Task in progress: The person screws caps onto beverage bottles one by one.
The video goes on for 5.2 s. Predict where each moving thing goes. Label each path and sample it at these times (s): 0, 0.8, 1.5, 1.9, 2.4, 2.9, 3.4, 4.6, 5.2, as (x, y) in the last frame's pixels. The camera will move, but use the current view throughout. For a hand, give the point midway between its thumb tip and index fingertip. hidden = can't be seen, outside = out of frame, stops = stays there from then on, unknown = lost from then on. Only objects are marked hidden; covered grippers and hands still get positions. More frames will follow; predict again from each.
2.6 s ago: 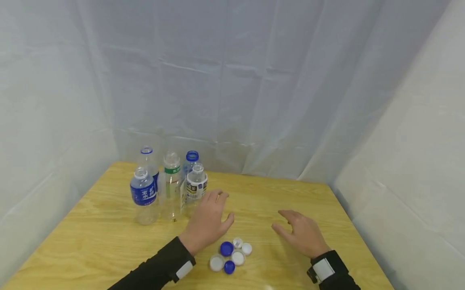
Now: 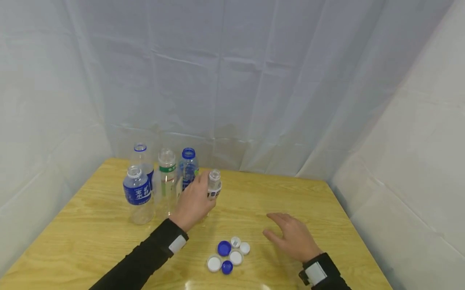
clear bottle with white and black label: (209, 193) (212, 195) (208, 201) (207, 208) (208, 222) (208, 231) (207, 233) (211, 225) (214, 225)
small white bottle cap: (235, 242) (235, 242) (235, 242) (235, 242) (235, 242) (235, 242) (235, 242) (239, 237) (247, 225)
left hand: (207, 184) (212, 184) (208, 192) (208, 201) (209, 215) (209, 223) (208, 226) (212, 218) (214, 218)
right hand: (257, 220) (250, 222) (241, 223) (239, 223) (235, 225) (231, 228) (226, 234) (227, 235) (234, 224)

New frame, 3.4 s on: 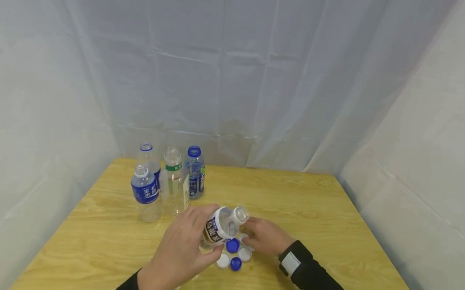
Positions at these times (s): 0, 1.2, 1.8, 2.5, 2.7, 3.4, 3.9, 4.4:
clear bottle with white and black label: (214, 230) (218, 222) (221, 222) (221, 221) (221, 222) (225, 224) stops
small white bottle cap: (243, 238) (246, 233) (254, 222) (262, 211) (263, 210) (253, 210) (252, 213) (253, 218)
left hand: (216, 224) (219, 215) (221, 215) (221, 215) (221, 216) (226, 217) (226, 220) (227, 222)
right hand: (234, 231) (235, 232) (242, 221) (252, 210) (254, 212) (244, 206) (243, 208) (244, 216)

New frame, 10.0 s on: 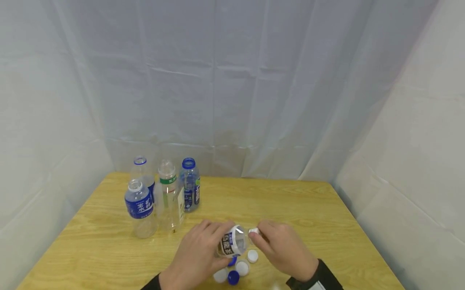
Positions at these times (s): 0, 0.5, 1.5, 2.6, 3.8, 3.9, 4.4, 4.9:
clear bottle with white and black label: (225, 244) (224, 244) (225, 244) (228, 242) (229, 239) (231, 237) (253, 217) (284, 209)
small white bottle cap: (254, 233) (255, 236) (255, 234) (257, 231) (256, 228) (257, 226) (281, 207) (302, 192)
left hand: (228, 238) (228, 237) (229, 239) (230, 238) (231, 234) (231, 233) (228, 231) (221, 231)
right hand: (249, 235) (244, 234) (246, 234) (247, 231) (242, 225) (244, 223) (267, 204) (291, 188)

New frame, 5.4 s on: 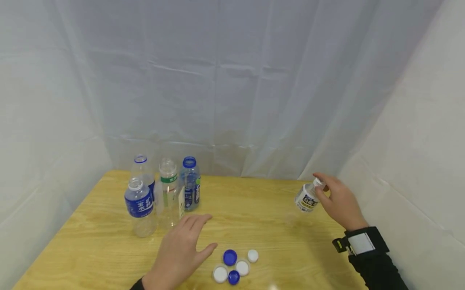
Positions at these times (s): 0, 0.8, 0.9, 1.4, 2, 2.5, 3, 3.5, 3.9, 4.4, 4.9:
clear bottle with white and black label: (304, 202) (315, 199) stops
small white bottle cap: (318, 183) (324, 176) (324, 176) (327, 177) stops
left hand: (209, 229) (208, 228) (208, 228) (207, 228) (208, 228) (206, 228) (202, 227) (198, 222) (195, 218) (191, 214) (186, 206)
right hand: (306, 180) (314, 174) (313, 174) (314, 176) (314, 177) (314, 175) (297, 179) (276, 192) (263, 205) (251, 222) (246, 235)

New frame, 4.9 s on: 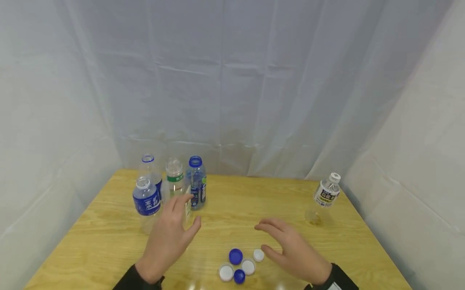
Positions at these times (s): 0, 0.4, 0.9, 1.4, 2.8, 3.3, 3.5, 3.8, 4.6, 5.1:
clear bottle with green band: (177, 193) (177, 193) (177, 193) (178, 195) (186, 197) (189, 198) (191, 199) (193, 199) (199, 208) (202, 218)
left hand: (192, 205) (184, 190) (175, 176) (172, 176) (185, 185) (187, 187) (189, 189) (191, 191) (199, 200) (203, 207)
right hand: (251, 235) (250, 239) (251, 242) (250, 243) (252, 247) stops

